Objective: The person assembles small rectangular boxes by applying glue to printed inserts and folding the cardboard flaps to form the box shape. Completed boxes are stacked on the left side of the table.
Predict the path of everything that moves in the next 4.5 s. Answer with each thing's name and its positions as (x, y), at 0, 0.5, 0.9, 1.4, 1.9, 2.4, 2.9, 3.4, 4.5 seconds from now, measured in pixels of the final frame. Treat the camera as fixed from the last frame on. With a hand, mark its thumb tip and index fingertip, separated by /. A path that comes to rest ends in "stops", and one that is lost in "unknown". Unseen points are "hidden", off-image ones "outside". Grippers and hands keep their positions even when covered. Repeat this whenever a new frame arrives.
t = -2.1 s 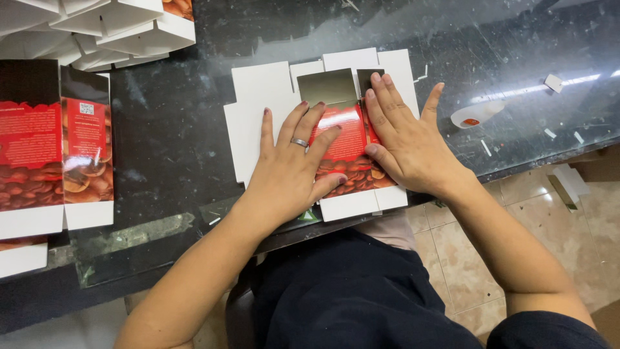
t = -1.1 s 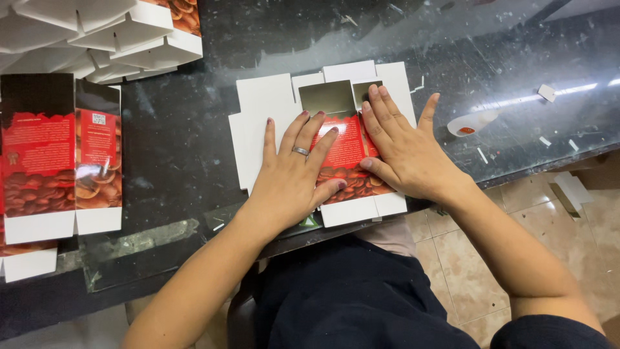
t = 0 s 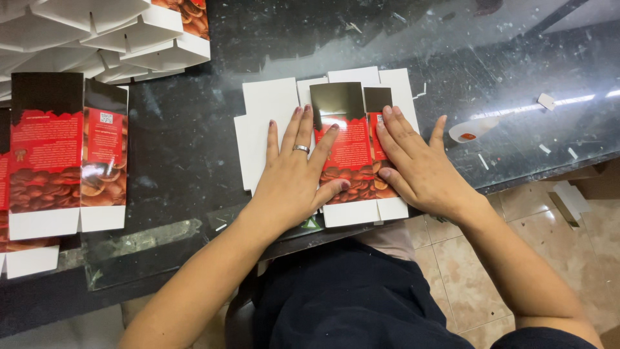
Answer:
red and black printed carton: (356, 155) (355, 156) (359, 147) (375, 158) (403, 136) (426, 158) (435, 148) (444, 141) (389, 157)
left hand: (349, 181)/(337, 124) (348, 181)/(337, 127) (341, 167)/(326, 111) (352, 200)/(314, 134) (395, 217)/(357, 133) (399, 201)/(377, 129) (463, 291)/(464, 187) (445, 223)/(459, 181) (386, 191)/(355, 131)
right hand: (383, 168)/(377, 123) (380, 171)/(378, 125) (386, 167)/(399, 117) (417, 193)/(457, 130) (419, 219)/(453, 153) (438, 210)/(520, 143) (441, 225)/(470, 164) (414, 210)/(486, 194) (448, 172)/(462, 117)

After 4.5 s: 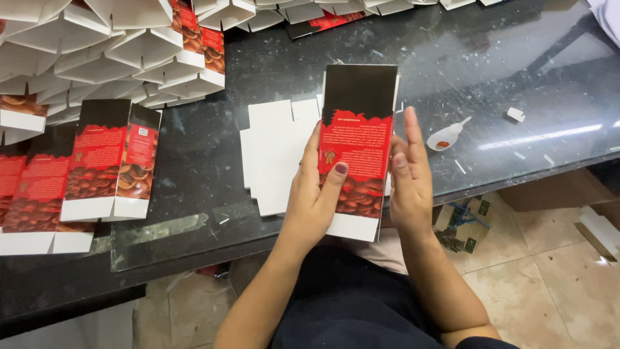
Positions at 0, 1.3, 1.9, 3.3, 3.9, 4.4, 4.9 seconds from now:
red and black printed carton: (356, 150) (347, 145) (324, 139) (54, 168) stops
red and black printed carton: (283, 155) (283, 155) (283, 155) (283, 155) (327, 146) (341, 146) (339, 144)
small white glue bottle: (445, 138) (445, 138) (445, 138) (445, 138) (445, 138) (420, 132) (378, 125)
left hand: (342, 164)/(322, 124) (327, 163)/(309, 125) (308, 162)/(290, 123) (227, 181)/(208, 155) (338, 172)/(339, 146) (322, 171)/(328, 143) (324, 171)/(328, 146)
right hand: (403, 158)/(414, 116) (398, 154)/(388, 114) (399, 168)/(384, 121) (328, 205)/(320, 161) (372, 201)/(368, 193) (415, 143)/(436, 111) (369, 125)/(368, 115)

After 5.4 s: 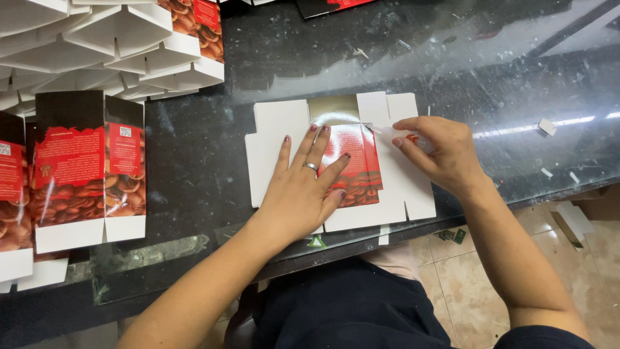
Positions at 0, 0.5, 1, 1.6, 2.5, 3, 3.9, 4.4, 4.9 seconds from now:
small white glue bottle: (407, 140) (412, 169) (419, 211) (472, 129) (481, 144) stops
left hand: (343, 191)/(347, 158) (343, 190)/(347, 158) (344, 190)/(347, 157) (345, 194)/(348, 160) (352, 201)/(350, 163) (353, 202)/(349, 161) (352, 200)/(348, 158) (336, 173)/(313, 133) (334, 172)/(307, 133)
right hand: (397, 135)/(397, 128) (404, 169)/(402, 160) (412, 209)/(405, 200) (462, 137)/(474, 119) (408, 195)/(392, 170) (377, 166)/(376, 122) (368, 174)/(372, 123) (372, 168)/(370, 127) (376, 162)/(373, 123)

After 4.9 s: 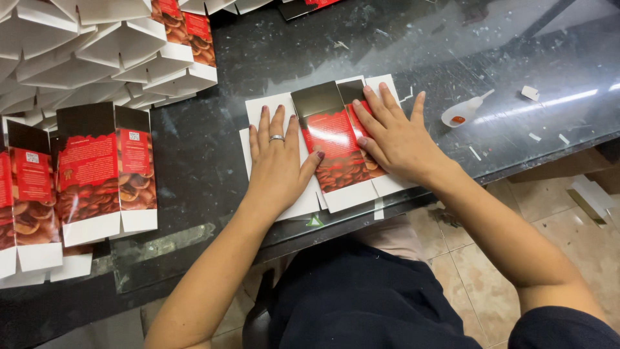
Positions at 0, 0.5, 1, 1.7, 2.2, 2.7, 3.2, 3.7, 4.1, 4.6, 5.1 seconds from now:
red and black printed carton: (341, 143) (345, 148) (349, 138) (387, 159) (386, 161) (51, 190) (70, 179) stops
red and black printed carton: (260, 116) (260, 116) (260, 116) (260, 116) (260, 116) (260, 116) (260, 116) (344, 141) (355, 142) (353, 138) (348, 139)
small white glue bottle: (460, 113) (460, 113) (460, 113) (460, 113) (460, 113) (460, 113) (460, 113) (460, 113) (460, 113) (429, 112) (390, 115)
left hand: (321, 152)/(294, 120) (338, 167)/(315, 127) (311, 171)/(299, 133) (353, 188)/(338, 138) (347, 195)/(317, 143) (19, 224)/outside (228, 181)/(195, 155) (334, 176)/(329, 138) (331, 168)/(336, 140) (333, 168)/(333, 139) (324, 168)/(332, 139)
right hand: (360, 139)/(354, 104) (381, 158)/(383, 132) (380, 183)/(412, 106) (434, 164)/(439, 107) (419, 167)/(440, 107) (405, 164)/(416, 110) (349, 206)/(341, 160) (334, 217)/(326, 174) (452, 155)/(468, 135) (419, 121)/(437, 89) (378, 114)/(378, 102)

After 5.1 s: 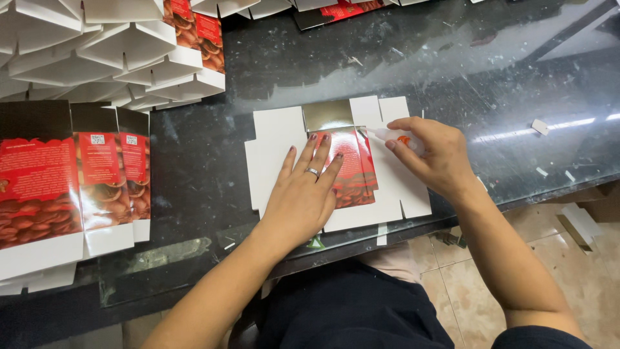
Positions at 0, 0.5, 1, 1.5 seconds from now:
small white glue bottle: (401, 141) (398, 141) (405, 169) (415, 212)
right hand: (389, 139)/(390, 127) (388, 139)/(390, 130) (395, 166)/(394, 157) (410, 212)/(405, 201)

